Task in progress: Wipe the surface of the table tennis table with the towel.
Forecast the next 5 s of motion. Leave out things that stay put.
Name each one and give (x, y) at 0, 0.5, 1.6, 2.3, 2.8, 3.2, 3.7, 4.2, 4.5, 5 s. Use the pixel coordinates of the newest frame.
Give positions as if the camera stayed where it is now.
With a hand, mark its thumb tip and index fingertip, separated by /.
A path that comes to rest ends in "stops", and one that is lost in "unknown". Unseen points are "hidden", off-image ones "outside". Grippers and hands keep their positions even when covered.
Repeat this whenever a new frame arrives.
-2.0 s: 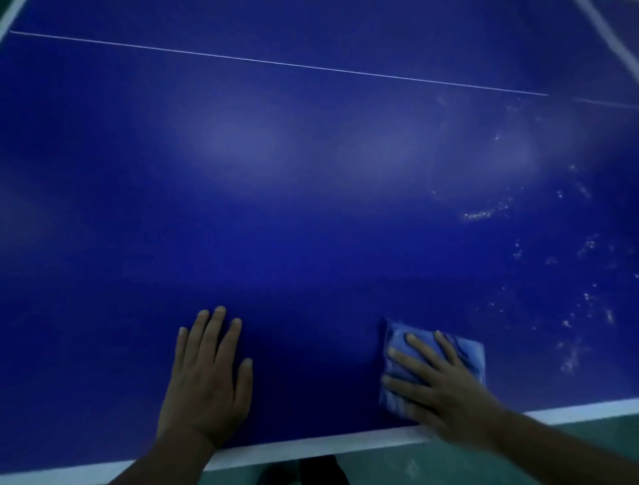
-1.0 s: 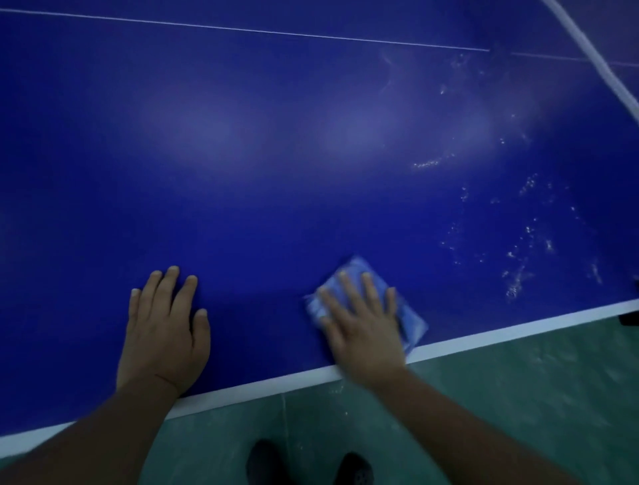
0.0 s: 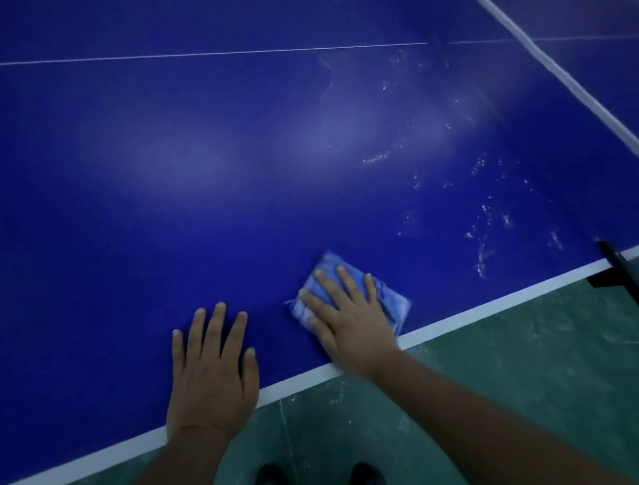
folded blue towel: (348, 306) (311, 248) (375, 305) (399, 286) (352, 204) (316, 89) (319, 83) (276, 83) (315, 80) (288, 76)
left hand: (248, 352)/(236, 322) (248, 348)/(239, 319) (249, 349)/(235, 318) (249, 349)/(236, 318) (269, 225)/(251, 222) (271, 139)/(247, 132) (268, 148)/(249, 145) (263, 146)/(240, 138) (266, 149)/(249, 145) (268, 151)/(248, 145)
right hand: (313, 315)/(305, 288) (275, 252)/(270, 230) (341, 317)/(336, 286) (366, 294)/(356, 269) (332, 227)/(314, 215) (296, 99)/(282, 91) (297, 91)/(287, 83) (254, 91)/(242, 82) (288, 84)/(284, 75) (262, 78)/(256, 69)

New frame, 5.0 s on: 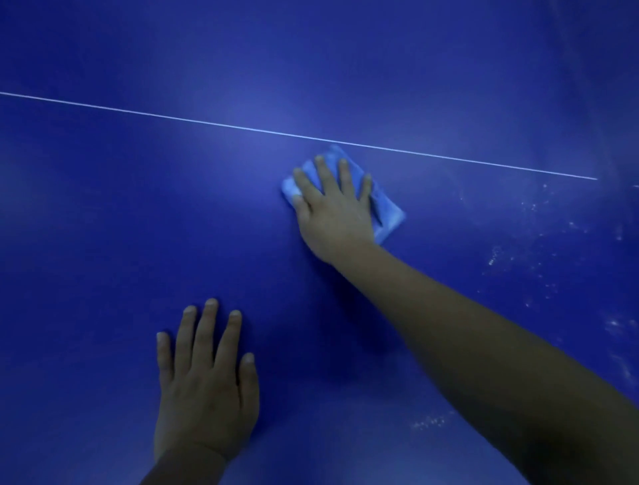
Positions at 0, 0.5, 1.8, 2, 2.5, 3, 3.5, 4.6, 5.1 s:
folded blue towel: (342, 198) (402, 191) (462, 238) (468, 302) (441, 370) (478, 449) outside outside outside
left hand: (247, 355)/(230, 315) (248, 355)/(231, 315) (248, 355)/(229, 313) (248, 355)/(230, 312) outside/(199, 451) outside outside outside outside
right hand: (300, 196)/(301, 171) (363, 170)/(371, 151) (419, 235)/(412, 205) (421, 301)/(414, 266) (387, 363)/(382, 321) (420, 443)/(416, 388) (410, 484)/(411, 429) outside outside

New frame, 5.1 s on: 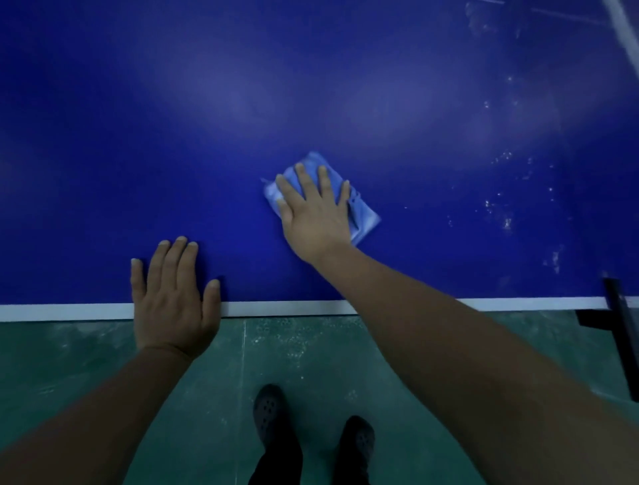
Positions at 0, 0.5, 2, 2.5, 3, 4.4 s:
folded blue towel: (321, 202) (380, 248) (435, 207) (422, 225) (395, 273) (381, 247)
left hand: (210, 278)/(185, 248) (271, 293)/(257, 263) (305, 288)/(285, 259) (283, 290)/(272, 259) (230, 310)/(218, 286) (297, 318)/(297, 289)
right hand: (282, 200)/(281, 178) (348, 232)/(357, 208) (396, 203)/(402, 175) (388, 227)/(378, 201) (360, 276)/(351, 244) (346, 232)/(350, 205)

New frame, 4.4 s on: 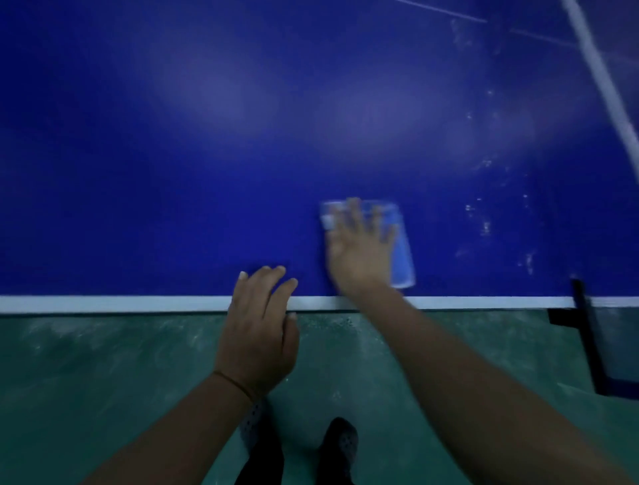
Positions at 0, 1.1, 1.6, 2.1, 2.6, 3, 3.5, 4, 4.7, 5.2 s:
folded blue towel: (368, 246) (431, 229) (436, 96) (429, 76) (422, 25) (395, 12) (417, 26) (431, 17) (496, 44) (486, 75)
left hand: (287, 311)/(288, 284) (338, 288)/(323, 266) (388, 110)/(375, 99) (383, 73)/(364, 69) (380, 77)/(363, 71) (380, 78)/(363, 70) (381, 76)/(362, 69) (381, 77)/(360, 72) (381, 79)/(359, 75) (385, 75)/(361, 73)
right hand: (335, 230)/(340, 205) (401, 228)/(392, 208) (413, 91)/(401, 78) (406, 81)/(394, 67) (400, 20)/(395, 3) (377, 2)/outside (398, 14)/outside (414, 2)/outside (484, 30)/(497, 19) (470, 58)/(483, 46)

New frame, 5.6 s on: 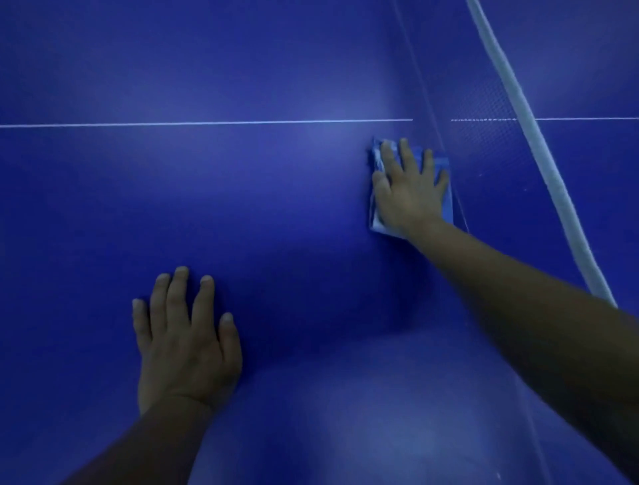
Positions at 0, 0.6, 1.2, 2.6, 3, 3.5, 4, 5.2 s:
folded blue towel: (410, 190) (361, 255) (449, 234) (335, 215) (437, 295) (422, 400) outside outside
left hand: (226, 315)/(202, 283) (223, 315)/(200, 280) (223, 314)/(200, 280) (223, 313)/(201, 278) (225, 318)/(203, 281) outside/(187, 453) outside/(189, 453) outside/(305, 462)
right hand: (379, 173)/(388, 144) (329, 264)/(310, 232) (423, 217)/(438, 185) (298, 218)/(280, 186) (402, 279)/(394, 240) (382, 380)/(380, 328) outside/(380, 424) (377, 482)/(392, 423)

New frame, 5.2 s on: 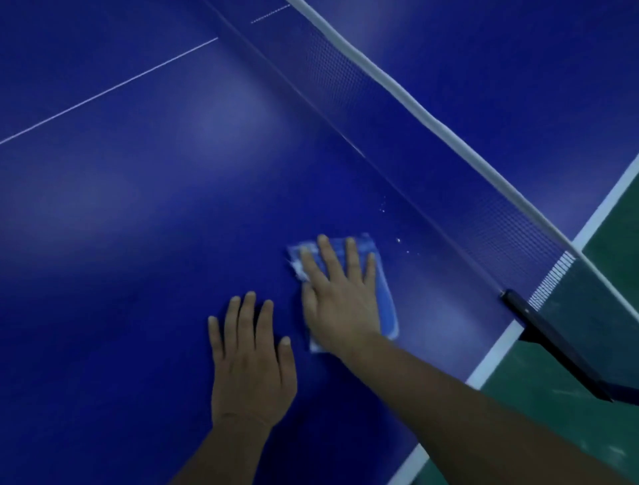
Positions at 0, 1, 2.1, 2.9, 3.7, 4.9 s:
folded blue towel: (344, 291) (408, 250) (549, 444) (490, 308) (433, 395) (363, 385)
left hand: (281, 338)/(262, 309) (286, 340)/(263, 313) (285, 339)/(261, 307) (285, 339)/(263, 307) (284, 339)/(263, 307) (237, 363)/(217, 343)
right hand: (309, 285)/(307, 249) (390, 227)/(402, 201) (548, 404)/(535, 394) (474, 279)/(475, 271) (414, 380)/(408, 355) (336, 407)/(309, 398)

